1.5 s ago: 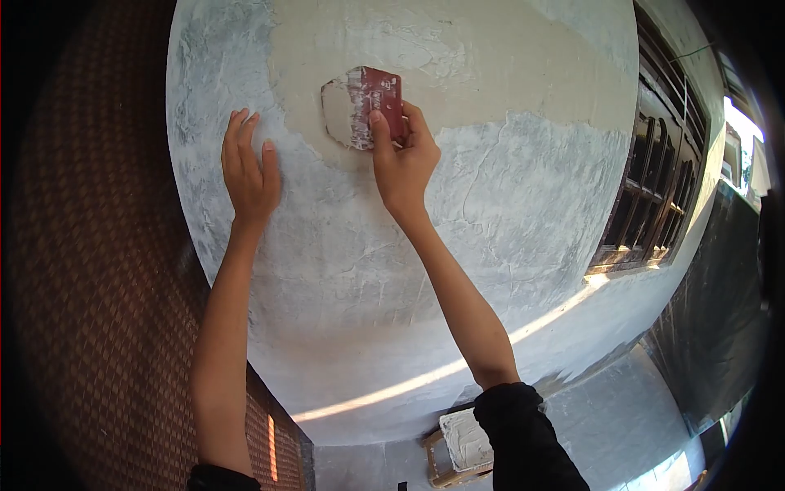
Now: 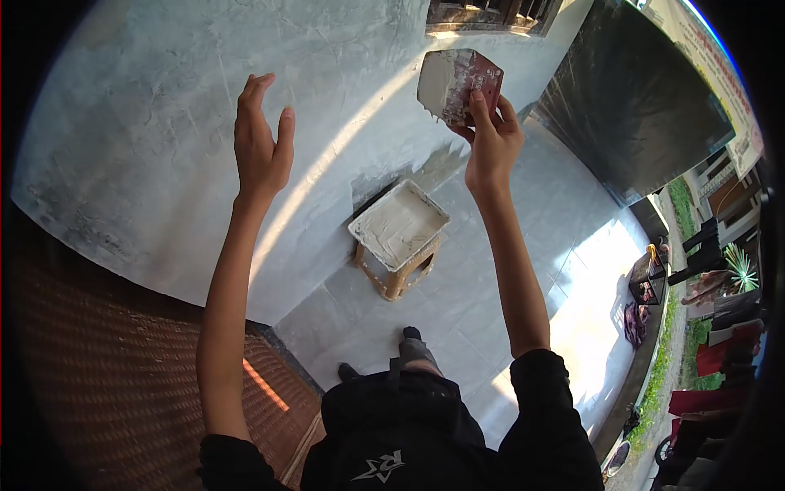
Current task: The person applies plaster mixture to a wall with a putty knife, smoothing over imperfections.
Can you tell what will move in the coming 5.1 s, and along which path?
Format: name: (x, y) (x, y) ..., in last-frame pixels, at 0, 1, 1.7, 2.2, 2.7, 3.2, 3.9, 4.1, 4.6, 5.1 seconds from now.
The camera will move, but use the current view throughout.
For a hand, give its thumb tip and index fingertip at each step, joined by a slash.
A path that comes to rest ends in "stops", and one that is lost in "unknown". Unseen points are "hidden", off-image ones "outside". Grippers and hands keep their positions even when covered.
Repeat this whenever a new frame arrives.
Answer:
red plastic putty knife: (459, 86) (431, 210) (419, 233) (417, 233) (416, 222) (408, 133) outside hidden hidden hidden
left hand: (289, 108)/(269, 74) (404, 246)/(386, 239) (409, 258)/(381, 252) (409, 258)/(381, 253) (406, 261)/(378, 253) (362, 209)/(330, 207) unknown
right hand: (476, 92)/(476, 88) (439, 207)/(436, 201) (421, 228)/(417, 224) (417, 229)/(411, 227) (415, 218)/(412, 218) (419, 133)/(412, 130) outside unknown

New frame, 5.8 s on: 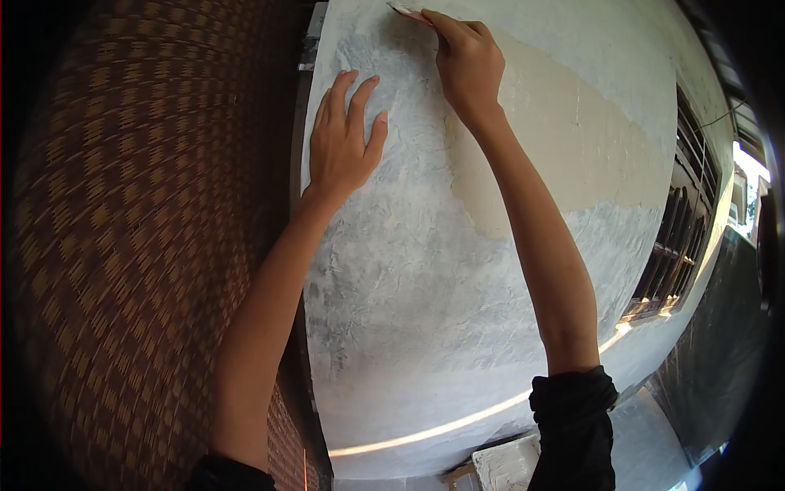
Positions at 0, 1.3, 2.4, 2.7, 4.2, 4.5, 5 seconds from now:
red plastic putty knife: (411, 14) (406, 31) (462, 19) (483, 27) (487, 18) (482, 23) (463, 17)
left hand: (381, 116)/(374, 78) (373, 119)/(367, 86) (365, 114)/(358, 83) stops
right hand: (440, 30)/(426, 11) (432, 39)/(424, 23) (474, 17)/(492, 14) (484, 25)/(502, 26) (486, 16)/(504, 15) (483, 23)/(501, 24) (477, 8)/(491, 8)

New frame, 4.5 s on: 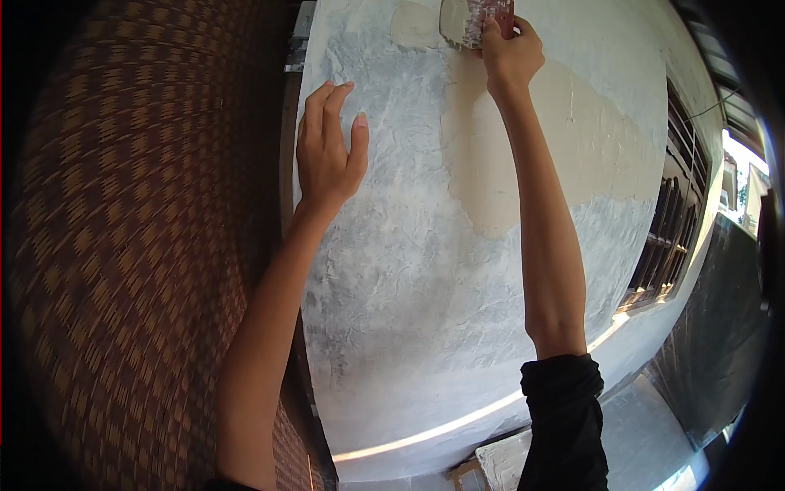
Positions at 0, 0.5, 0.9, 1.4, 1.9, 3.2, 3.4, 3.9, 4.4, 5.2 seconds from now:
red plastic putty knife: (475, 20) (456, 14) (443, 25) (490, 22) (434, 12) (428, 13) (479, 18) (480, 18) (424, 16) (452, 16)
right hand: (477, 20)/(494, 20) (472, 5)/(484, 5) (460, 22)/(477, 16) (495, 22)/(509, 23) outside outside (489, 24)/(503, 23) (482, 15)/(494, 18) (447, 11)/(457, 7) (484, 8)/(492, 6)

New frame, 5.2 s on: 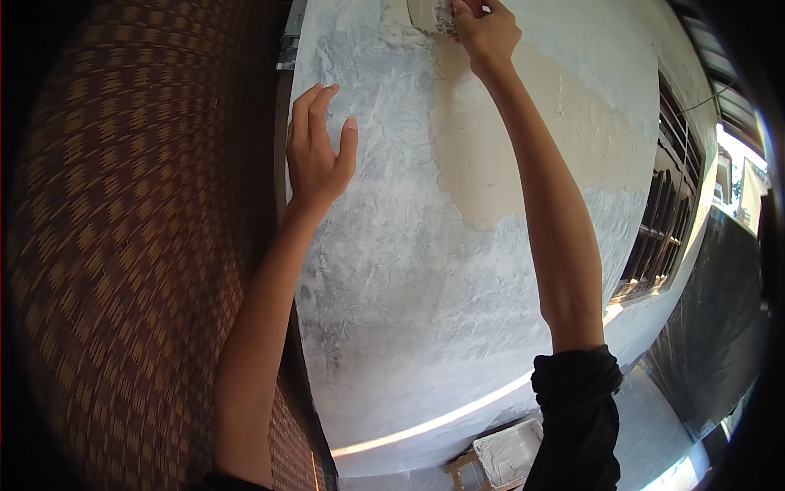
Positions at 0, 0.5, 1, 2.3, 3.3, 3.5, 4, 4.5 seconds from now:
red plastic putty knife: (440, 12) (501, 20) (458, 10) (470, 22) (425, 15) (465, 29) (578, 211) (607, 372)
right hand: (472, 5)/(480, 2) (508, 17)/(520, 20) (484, 7)/(498, 8) (475, 18)/(492, 19) (448, 11)/(465, 13) (476, 32)/(488, 32) (596, 219)/(591, 209) (617, 373)/(614, 369)

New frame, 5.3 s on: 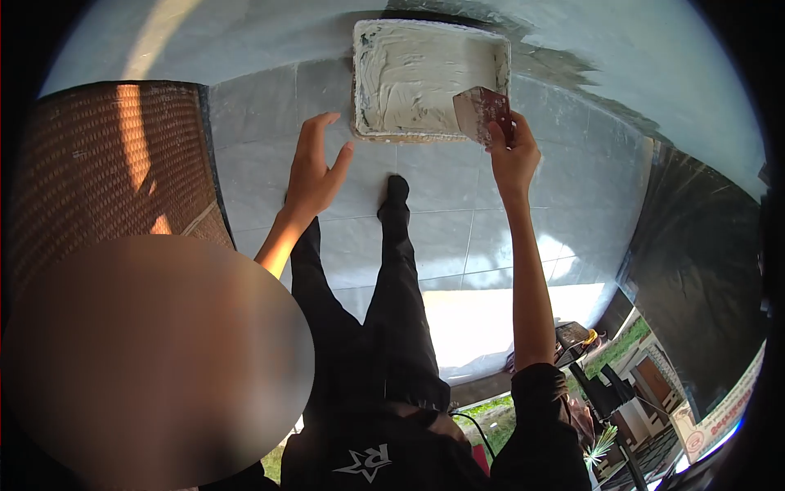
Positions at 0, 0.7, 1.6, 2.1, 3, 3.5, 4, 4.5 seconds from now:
red plastic putty knife: (482, 115) (447, 108) (439, 112) (433, 117) (527, 40) hidden hidden hidden
left hand: (349, 145)/(337, 115) (396, 138)/(362, 106) (402, 133)/(365, 104) (402, 133)/(364, 103) (363, 95)/(301, 59) unknown
right hand: (492, 124)/(500, 113) (459, 111)/(457, 102) (453, 114)/(450, 108) (447, 115)/(442, 109) (543, 43)/(528, 26) unknown

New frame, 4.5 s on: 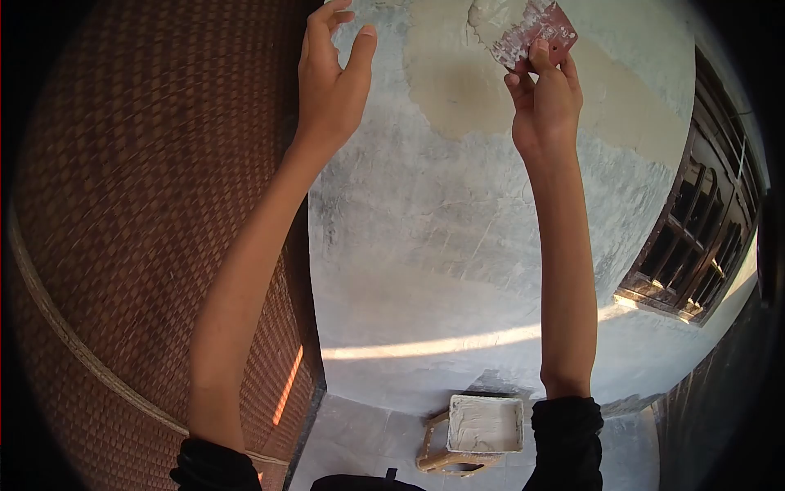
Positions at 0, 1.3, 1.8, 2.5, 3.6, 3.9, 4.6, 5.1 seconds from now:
red plastic putty knife: (524, 31) hidden (371, 34) (375, 28) (376, 27) (374, 64) outside (413, 0)
left hand: (360, 30)/(341, 10) (358, 70)/(348, 49) (356, 72)/(347, 51) (354, 72)/(346, 53) (348, 70)/(342, 52) (339, 67)/(332, 49) (343, 68)/(335, 49) (348, 65)/(339, 44)
right hand: (538, 40)/(535, 42) (388, 1)/outside (392, 41)/(372, 29) (392, 37)/(374, 26) (392, 36)/(375, 24) (389, 75)/(372, 61) outside outside

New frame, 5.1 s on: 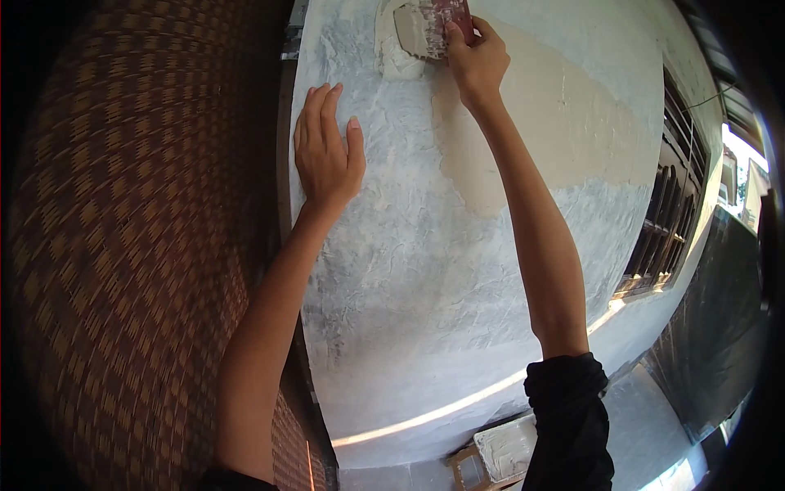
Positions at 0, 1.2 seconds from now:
red plastic putty knife: (432, 27) (444, 9)
right hand: (463, 26)/(478, 23) (462, 2)/(469, 2)

